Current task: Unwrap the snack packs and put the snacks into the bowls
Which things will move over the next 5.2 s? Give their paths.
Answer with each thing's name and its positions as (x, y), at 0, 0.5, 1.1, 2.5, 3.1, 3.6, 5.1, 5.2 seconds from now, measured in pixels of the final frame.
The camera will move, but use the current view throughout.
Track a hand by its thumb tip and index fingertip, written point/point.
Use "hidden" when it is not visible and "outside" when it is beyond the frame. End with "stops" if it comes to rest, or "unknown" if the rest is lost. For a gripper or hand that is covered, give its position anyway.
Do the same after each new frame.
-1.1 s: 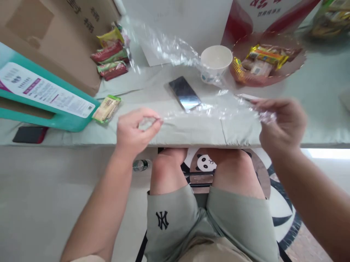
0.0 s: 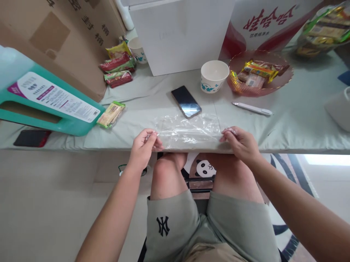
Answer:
clear plastic wrap: (189, 131) (190, 134) (196, 136) (207, 191) (197, 191) (194, 195) (206, 177) (206, 180)
left hand: (159, 133)/(156, 135) (162, 123)/(161, 125) (173, 149)/(179, 145) (188, 160)/(188, 159) (189, 160)/(189, 161) unknown
right hand: (223, 132)/(222, 138) (221, 131)/(220, 126) (216, 150)/(211, 150) (219, 161)/(221, 171) (216, 181)/(215, 157) (208, 173)/(208, 172) (211, 173)/(213, 172) (214, 174)/(215, 173)

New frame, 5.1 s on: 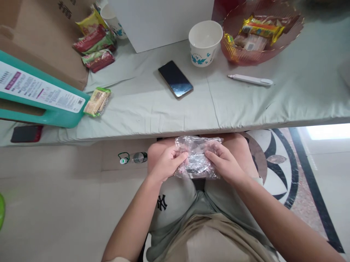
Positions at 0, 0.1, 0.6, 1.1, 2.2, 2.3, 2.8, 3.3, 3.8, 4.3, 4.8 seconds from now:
clear plastic wrap: (197, 156) (196, 159) (197, 153) (206, 160) hidden hidden hidden hidden hidden hidden hidden
clear plastic wrap: (97, 101) (97, 101) (97, 101) (97, 101) (97, 101) (97, 101) (98, 110) (171, 91) (152, 93) (151, 91) (154, 93)
green-edged cracker packs: (97, 101) (97, 101) (97, 101) (97, 101) (97, 101) (97, 101) (98, 110) (170, 91) (152, 93) (150, 91) (153, 94)
white utility knife: (250, 79) (250, 79) (250, 79) (250, 79) (250, 79) (250, 79) (250, 79) (250, 79) (250, 79) (214, 94) (163, 97)
left hand: (192, 153)/(189, 153) (189, 152)/(187, 151) (185, 153)/(185, 149) (211, 159)/(214, 146) (119, 92)/(125, 98) (94, 99)/(102, 104) (60, 124)/(71, 122) (129, 89)/(135, 92) (148, 89)/(154, 87) (138, 87)/(152, 85) (143, 88)/(152, 86)
right hand: (201, 153)/(204, 152) (204, 152)/(206, 152) (209, 148)/(213, 145) (202, 156)/(200, 159) unknown

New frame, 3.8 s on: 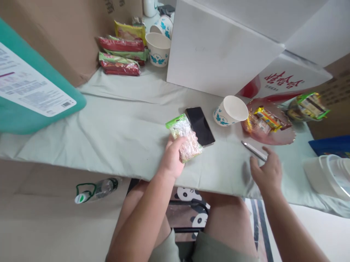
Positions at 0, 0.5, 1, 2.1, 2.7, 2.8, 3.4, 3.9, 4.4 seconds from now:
clear plastic wrap: (185, 138) (187, 136) (187, 137) (177, 139) (192, 152) (196, 156) (179, 153) (187, 165) (175, 158)
green-edged cracker packs: (185, 138) (187, 136) (185, 139) (174, 141) (185, 149) (186, 148) (178, 153) (185, 153) (180, 151)
white utility knife: (255, 151) (236, 156) (195, 146) (254, 152) stops
left hand: (189, 136)/(186, 130) (177, 129)/(189, 130) (178, 129)/(187, 129) (172, 141)/(175, 131) (160, 131)/(162, 134) (163, 130)/(164, 130) (156, 130)/(152, 132) (176, 156)/(180, 134) (170, 143)/(165, 151)
right hand: (251, 156)/(258, 147) (241, 169)/(237, 164) (201, 158)/(194, 143) (187, 145)/(178, 130) (224, 164)/(218, 166) (229, 165)/(222, 165) (213, 166)/(207, 169) (195, 176)/(187, 169) (184, 162)/(180, 141)

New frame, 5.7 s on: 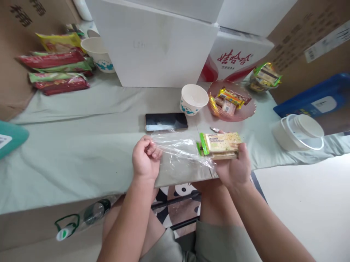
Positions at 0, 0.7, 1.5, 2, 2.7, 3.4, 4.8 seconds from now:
clear plastic wrap: (180, 151) (180, 150) (187, 149) (178, 155) (188, 156) (180, 170) (202, 161)
green-edged cracker packs: (221, 144) (239, 139) (252, 140) (229, 103) stops
left hand: (153, 142)/(150, 146) (156, 140)/(156, 142) (163, 164)/(156, 169) (164, 162)/(158, 164) (170, 172)/(175, 166) (156, 149)/(156, 153) (170, 141)/(168, 152)
right hand: (243, 139)/(225, 132) (264, 142)/(246, 126) (271, 138)/(257, 130) (229, 114)/(239, 90) (206, 164)/(200, 156) (212, 165)/(207, 165) (233, 149)/(238, 142)

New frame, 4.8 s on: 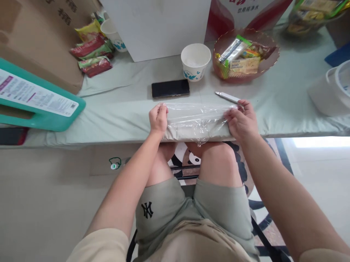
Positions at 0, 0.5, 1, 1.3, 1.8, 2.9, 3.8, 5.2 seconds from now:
clear plastic wrap: (196, 122) (217, 124) (202, 118) (201, 119) (197, 120) (192, 123) (188, 124) (191, 126)
left hand: (166, 103)/(166, 113) (214, 125)/(214, 114) (187, 98)/(187, 103) (191, 95)/(184, 103) (170, 93)/(169, 106) (166, 112)/(162, 112) (159, 117)/(157, 118) (163, 120)/(157, 113)
right hand: (230, 109)/(239, 103) (226, 109)/(230, 107) (226, 110)/(225, 107) (223, 112)/(225, 107) (232, 106)/(232, 102) (215, 116)/(220, 103) (220, 114)/(218, 110) (219, 115)/(229, 100)

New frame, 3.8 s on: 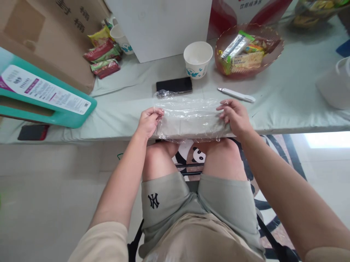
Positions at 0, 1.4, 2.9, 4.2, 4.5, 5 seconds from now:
clear plastic wrap: (190, 119) (192, 121) (198, 153) (197, 167) (190, 165) (195, 160)
left hand: (162, 113)/(160, 114) (166, 115)/(160, 109) (189, 143)/(186, 146) (188, 166)/(185, 160) (182, 161)/(177, 147) (187, 162)/(186, 154)
right hand: (221, 109)/(220, 105) (220, 110)/(230, 95) unknown

